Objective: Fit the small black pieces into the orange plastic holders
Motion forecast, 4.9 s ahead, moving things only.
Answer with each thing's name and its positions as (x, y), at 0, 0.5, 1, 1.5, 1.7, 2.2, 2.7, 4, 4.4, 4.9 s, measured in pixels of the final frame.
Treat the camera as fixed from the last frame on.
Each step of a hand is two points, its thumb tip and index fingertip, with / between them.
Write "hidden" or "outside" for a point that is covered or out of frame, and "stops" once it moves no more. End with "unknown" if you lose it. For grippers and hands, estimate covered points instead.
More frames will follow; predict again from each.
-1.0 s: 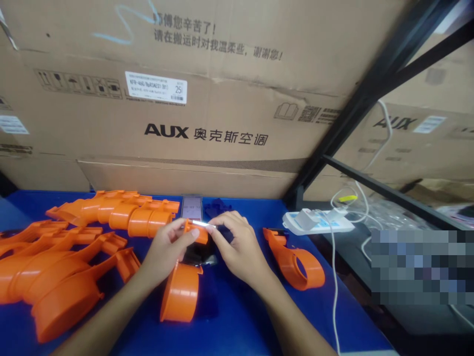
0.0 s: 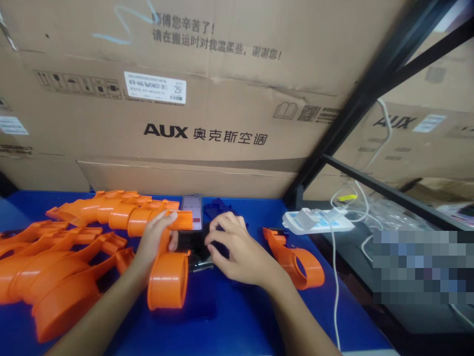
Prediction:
orange plastic holder: (168, 267) (177, 241) (217, 225) (267, 201) (261, 205) (256, 208) stops
orange plastic holder: (296, 262) (296, 262) (296, 262) (296, 262) (296, 262) (296, 262) (290, 264) (232, 261) (201, 265) (194, 284)
small glossy black piece: hidden hidden hidden hidden hidden hidden hidden (206, 212) (193, 207) (194, 221)
left hand: (178, 210)/(174, 231) (153, 204)/(170, 207) (186, 215)/(186, 216) (171, 206)/(184, 211) (172, 205)/(185, 211) (174, 210)/(188, 213) (182, 212)/(192, 216) (206, 239)/(216, 228) (188, 223)/(198, 221) (193, 224)/(195, 221)
right hand: (211, 247)/(207, 249) (181, 287)/(179, 226) (223, 234)/(226, 210) (261, 196)/(274, 195) (259, 200)/(273, 196) (260, 204)/(272, 196) (266, 232)/(271, 219) (226, 231)/(224, 213) (214, 228)/(211, 221) (204, 235)/(207, 239)

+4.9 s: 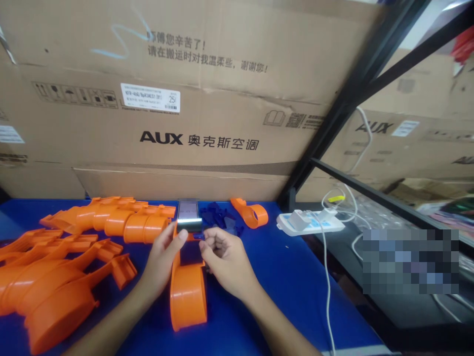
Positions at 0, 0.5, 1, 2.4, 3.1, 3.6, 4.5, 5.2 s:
orange plastic holder: (187, 285) (185, 288) (185, 288) hidden (188, 292) (191, 296) (186, 294) (192, 299)
small glossy black piece: (190, 225) (188, 230) (187, 230) hidden (189, 232) (192, 236) (189, 231) (189, 235)
right hand: (199, 239)/(202, 243) (202, 248)/(205, 259) (202, 244)/(206, 259) (230, 223)/(228, 214) (225, 229)/(225, 228) (205, 249)/(202, 229) (208, 248)/(200, 227) (209, 250)/(202, 233)

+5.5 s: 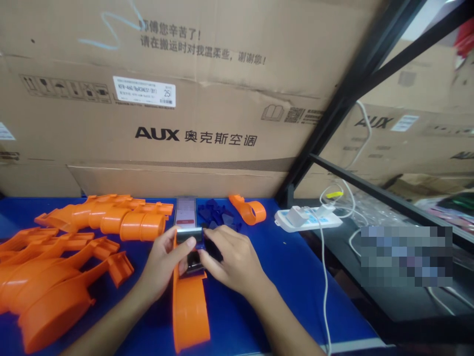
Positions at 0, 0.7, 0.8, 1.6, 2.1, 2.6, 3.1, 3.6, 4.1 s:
orange plastic holder: (190, 298) (182, 303) (182, 303) (182, 297) (170, 273) (175, 279) (183, 302) (156, 275) (164, 278)
small silver metal strip: hidden hidden hidden hidden (171, 215) (179, 220) (197, 237) (214, 228) hidden
small glossy black piece: (190, 234) (192, 238) (192, 238) (191, 237) (204, 240) hidden hidden hidden hidden
left hand: (192, 237)/(189, 241) (194, 239)/(192, 243) (195, 238)/(192, 243) (195, 236)/(192, 238) (175, 217)/(168, 235) (183, 223)/(181, 232) (200, 243)/(197, 244) (166, 215)/(166, 242) (173, 215)/(175, 244)
right hand: (203, 248)/(202, 234) (243, 216)/(242, 214) (242, 216)/(242, 213) (206, 245)/(198, 232) (209, 244)/(204, 239) (211, 238)/(202, 229) (205, 243)/(200, 235) (223, 231)/(224, 236) (206, 257)/(203, 259)

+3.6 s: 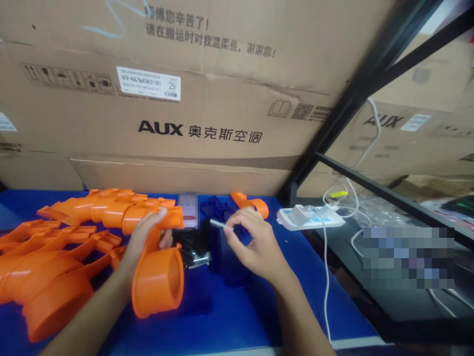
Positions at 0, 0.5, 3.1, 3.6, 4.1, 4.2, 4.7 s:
orange plastic holder: (159, 270) (168, 273) (283, 274) stops
orange plastic holder: hidden hidden hidden outside (152, 237) (174, 247) (195, 230)
small glossy black piece: hidden hidden hidden hidden (185, 191) (204, 203) (207, 190)
right hand: (227, 228)/(228, 233) (209, 254)/(206, 255) unknown

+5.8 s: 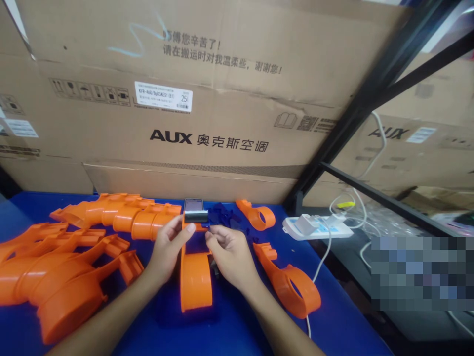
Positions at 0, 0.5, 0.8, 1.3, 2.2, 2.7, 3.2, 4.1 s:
orange plastic holder: (196, 272) (197, 274) (198, 274) (195, 275) (191, 276) (198, 285) (201, 293) (194, 286)
small glossy black piece: (196, 217) (195, 217) (196, 217) (195, 217) (194, 218) (200, 223) (198, 231) (196, 234)
right hand: (206, 231)/(209, 243) (209, 234)/(214, 250) (210, 232)/(213, 249) (202, 235)/(202, 245) (241, 232)/(239, 224) (217, 242)/(216, 217) (213, 244)/(209, 228) (215, 242)/(205, 230)

